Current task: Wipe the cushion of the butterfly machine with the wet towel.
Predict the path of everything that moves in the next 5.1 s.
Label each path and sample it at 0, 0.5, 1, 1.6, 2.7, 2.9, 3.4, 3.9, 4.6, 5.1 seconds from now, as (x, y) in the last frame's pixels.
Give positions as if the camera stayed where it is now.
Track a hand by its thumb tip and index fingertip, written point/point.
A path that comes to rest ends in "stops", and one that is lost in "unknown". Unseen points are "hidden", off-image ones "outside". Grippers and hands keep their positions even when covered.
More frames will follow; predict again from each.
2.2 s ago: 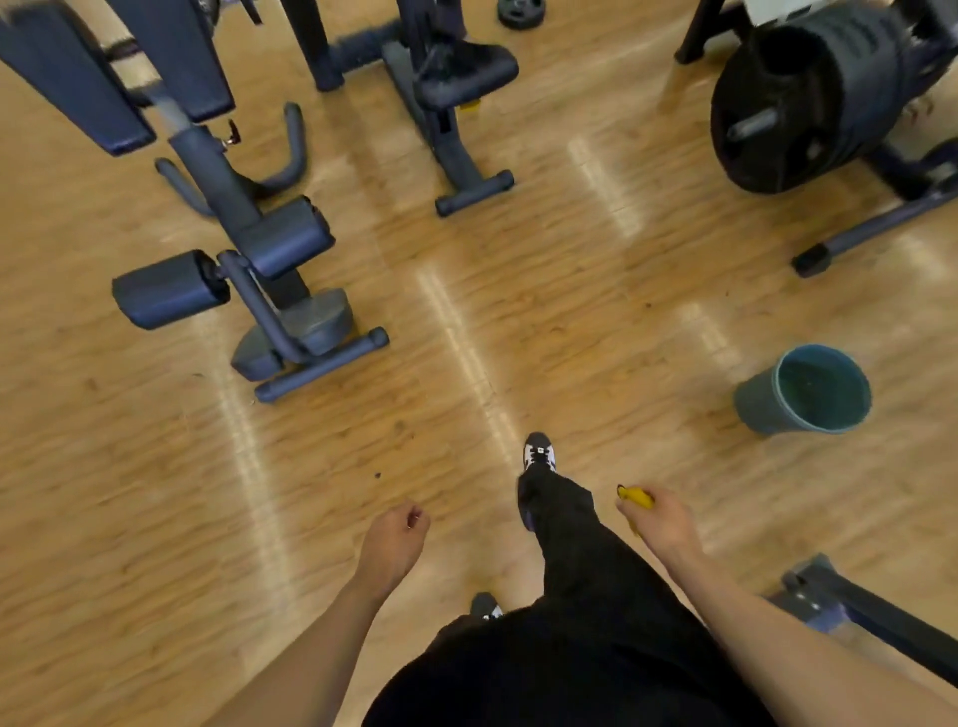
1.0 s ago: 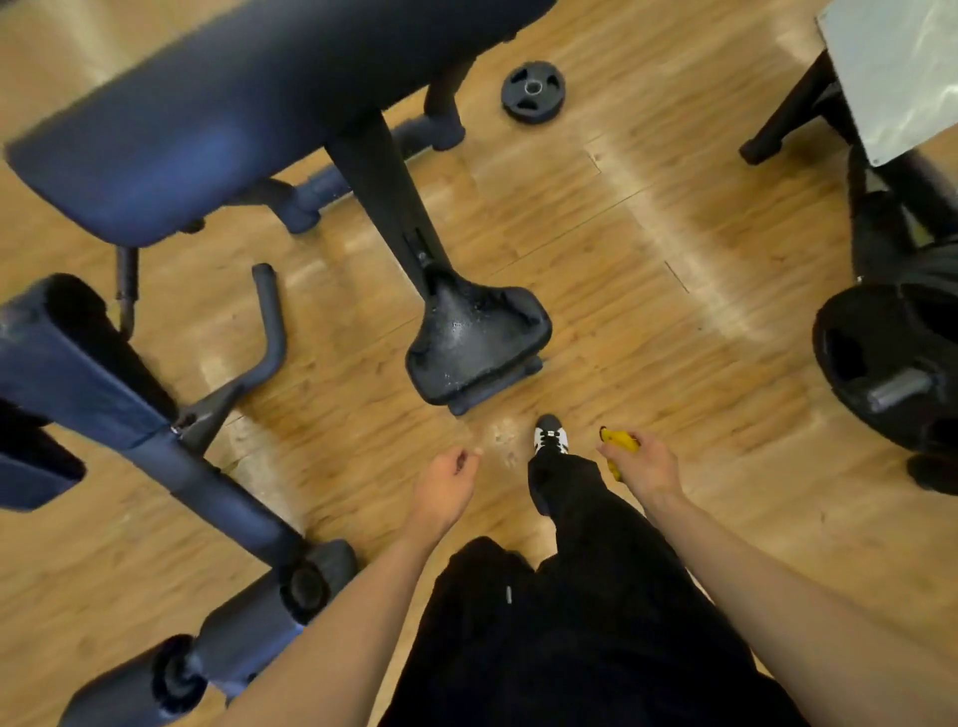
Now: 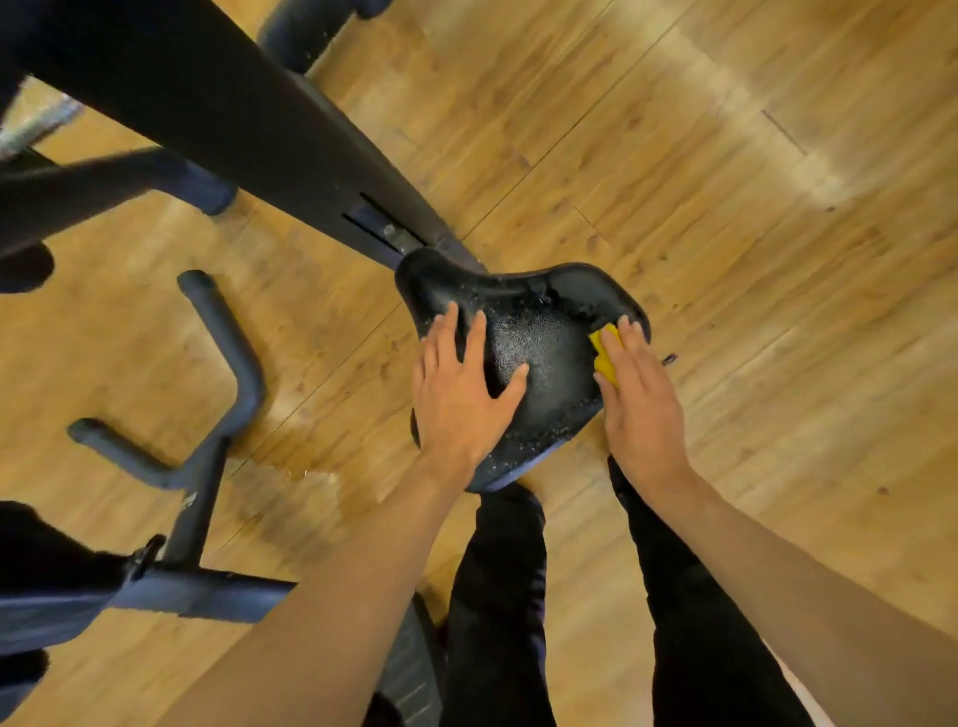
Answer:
yellow towel with grey trim: (605, 352) (591, 312) (570, 300) (509, 296) (430, 266) (538, 273) (423, 253) (411, 261) (503, 280) (498, 282)
left hand: (522, 361)/(477, 311) (529, 376)/(477, 323) (530, 376)/(475, 326) (539, 375)/(471, 327) (541, 375)/(475, 329) (542, 372)/(478, 328) (544, 368)/(479, 327) (540, 369)/(477, 328) (542, 370)/(483, 328) (533, 371)/(483, 327)
right hand: (599, 372)/(607, 330) (592, 322)/(595, 289) (571, 312)/(567, 280) (533, 309)/(502, 289) (433, 271)/(402, 263) (537, 288)/(511, 293) (430, 264)/(396, 253) (414, 268)/(387, 268) (506, 285)/(479, 289) (505, 289)/(474, 281)

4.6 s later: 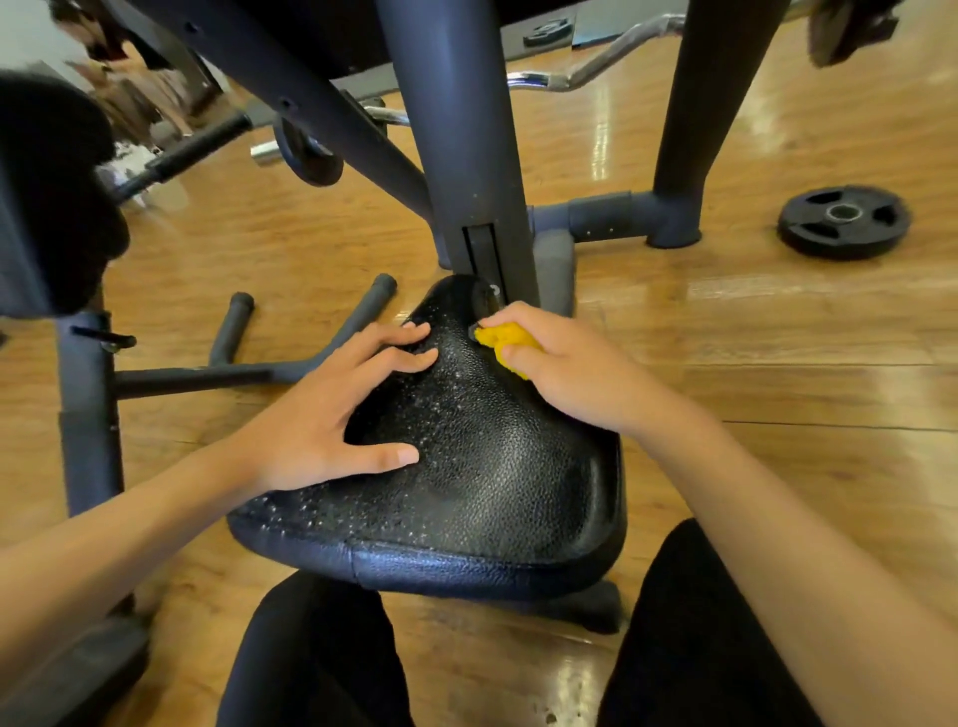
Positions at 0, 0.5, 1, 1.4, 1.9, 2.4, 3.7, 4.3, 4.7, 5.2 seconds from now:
yellow towel with grey trim: (507, 343) (501, 341) (488, 310) (537, 349) (589, 379) (592, 492) (454, 341) (467, 371) (467, 390) (456, 317)
right hand: (504, 348)/(477, 326) (498, 348)/(482, 319) (485, 312)/(478, 275) (526, 352)/(499, 317) (579, 394)/(542, 360) (577, 506)/(557, 444) (462, 352)/(450, 294) (457, 394)/(465, 326) (468, 418)/(454, 359) (467, 332)/(447, 304)

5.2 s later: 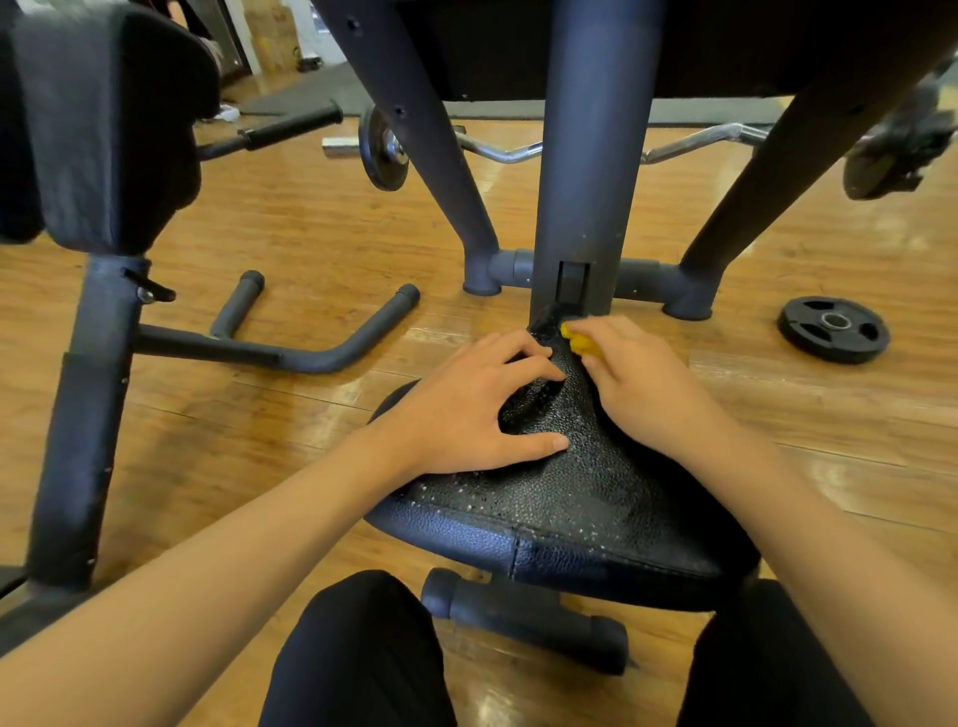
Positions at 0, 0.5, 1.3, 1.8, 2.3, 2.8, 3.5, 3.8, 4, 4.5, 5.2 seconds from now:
yellow towel with grey trim: (581, 342) (559, 306) (554, 311) (664, 528) (591, 397) (568, 302) (619, 424) (610, 479) (563, 504) (761, 584) (525, 538)
left hand: (566, 438)/(559, 379) (566, 435)/(546, 368) (563, 431)/(547, 374) (563, 431)/(552, 372) (562, 430)/(552, 370) (561, 430)/(550, 372) (559, 442)/(573, 377) (559, 434)/(583, 373) (556, 437)/(584, 377) stops
right hand: (592, 358)/(571, 329) (566, 314)/(554, 293) (563, 318)/(545, 305) (676, 575)/(634, 504) (601, 411)/(575, 377) (579, 313)/(569, 300) (621, 436)/(593, 393) (606, 498)/(612, 441) (543, 524)/(577, 473) (740, 592)/(793, 570) (502, 540)/(554, 517)

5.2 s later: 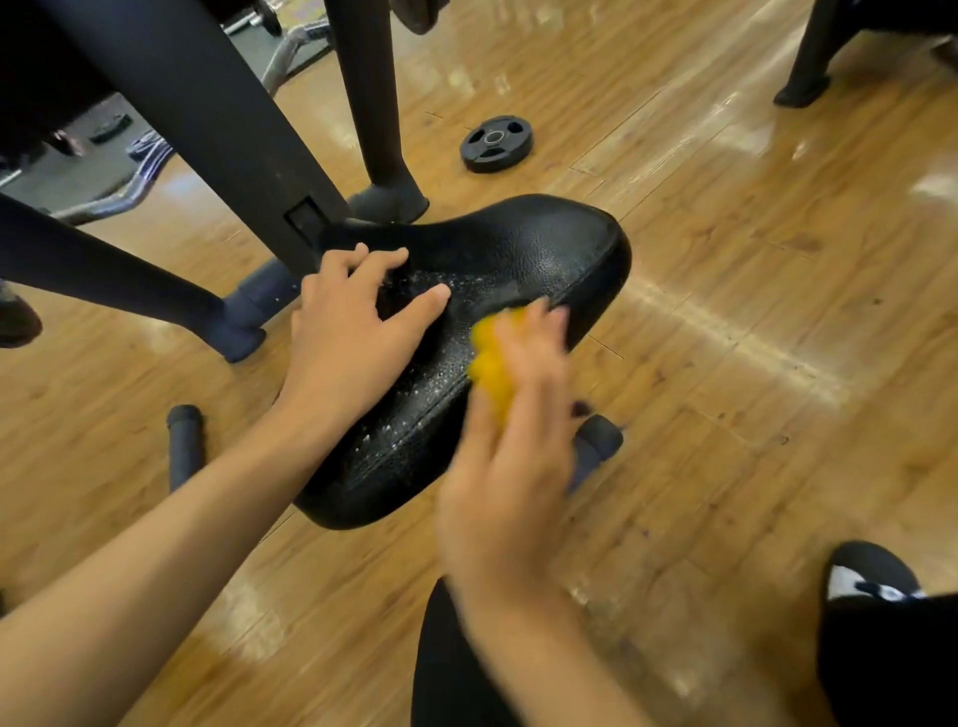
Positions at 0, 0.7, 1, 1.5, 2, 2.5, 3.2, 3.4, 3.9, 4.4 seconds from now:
yellow towel with grey trim: (497, 357) (504, 316) (463, 230) (388, 261) (431, 251) (428, 267) (464, 297) (389, 234) (425, 271) (461, 332)
left hand: (442, 277)/(408, 241) (442, 276)/(402, 238) (443, 276)/(403, 241) (372, 295)/(336, 301) (456, 218)/(409, 215) (450, 254)/(369, 237) (462, 279)/(424, 272) (390, 239)/(350, 233) (417, 278)/(397, 269) (469, 330)/(443, 301)
right hand: (485, 381)/(497, 318) (514, 340)/(486, 282) (469, 241)/(458, 224) (399, 262)/(358, 233) (470, 245)/(436, 214) (455, 247)/(441, 154) (470, 198)/(446, 219) (473, 197)/(448, 229) (474, 192)/(454, 233) (480, 188)/(447, 222)

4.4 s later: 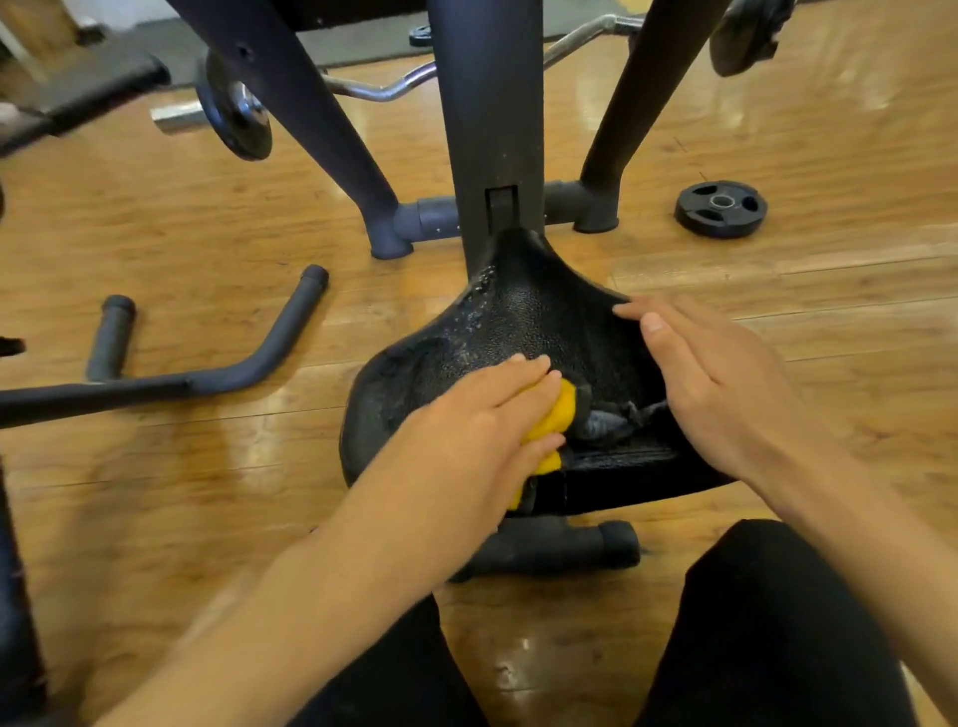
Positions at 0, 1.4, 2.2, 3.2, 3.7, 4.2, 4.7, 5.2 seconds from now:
yellow towel with grey trim: (557, 424) (509, 273) (479, 375) (496, 236) (509, 228) (505, 254) (477, 288) (435, 310)
left hand: (563, 437)/(561, 379) (497, 277)/(479, 279) (469, 386)/(493, 343) (499, 239)/(501, 239) (502, 239)/(501, 211) (486, 266)/(494, 225) (467, 292)/(492, 272) (426, 318)/(443, 325)
right hand: (665, 309)/(615, 307) (651, 312)/(611, 312) (611, 351)/(609, 310) (509, 390)/(540, 317) (512, 384)/(538, 322) stops

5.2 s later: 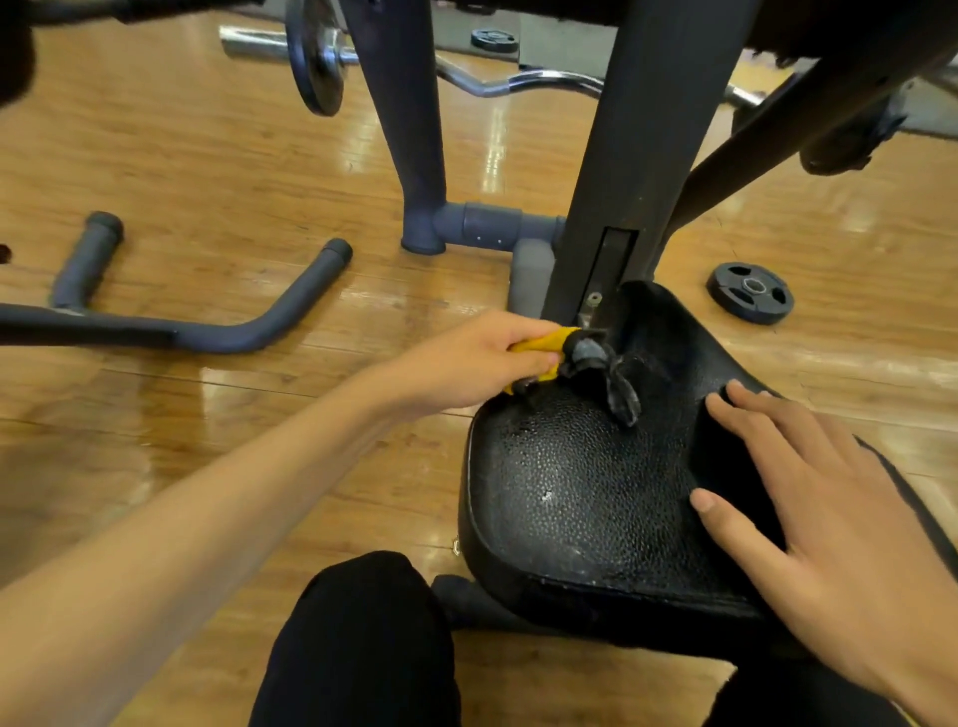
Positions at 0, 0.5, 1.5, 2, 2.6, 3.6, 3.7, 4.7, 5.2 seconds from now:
yellow towel with grey trim: (557, 352) (614, 408) (598, 382) (560, 436) (591, 577) (479, 466) (484, 426) (584, 329) (651, 305)
left hand: (545, 359)/(559, 370) (565, 400)/(621, 357) (561, 383)/(594, 347) (538, 438)/(559, 391) (545, 573)/(584, 520) (488, 462)/(515, 418) (494, 423)/(525, 393) (592, 322)/(586, 352) (641, 312)/(648, 293)
right hand: (694, 490)/(705, 410) (695, 488)/(703, 409) (752, 488)/(699, 409) (726, 492)/(699, 406) (734, 499)/(699, 405) (664, 508)/(688, 400) (624, 495)/(651, 384) (592, 492)/(627, 415) (599, 500)/(632, 414)

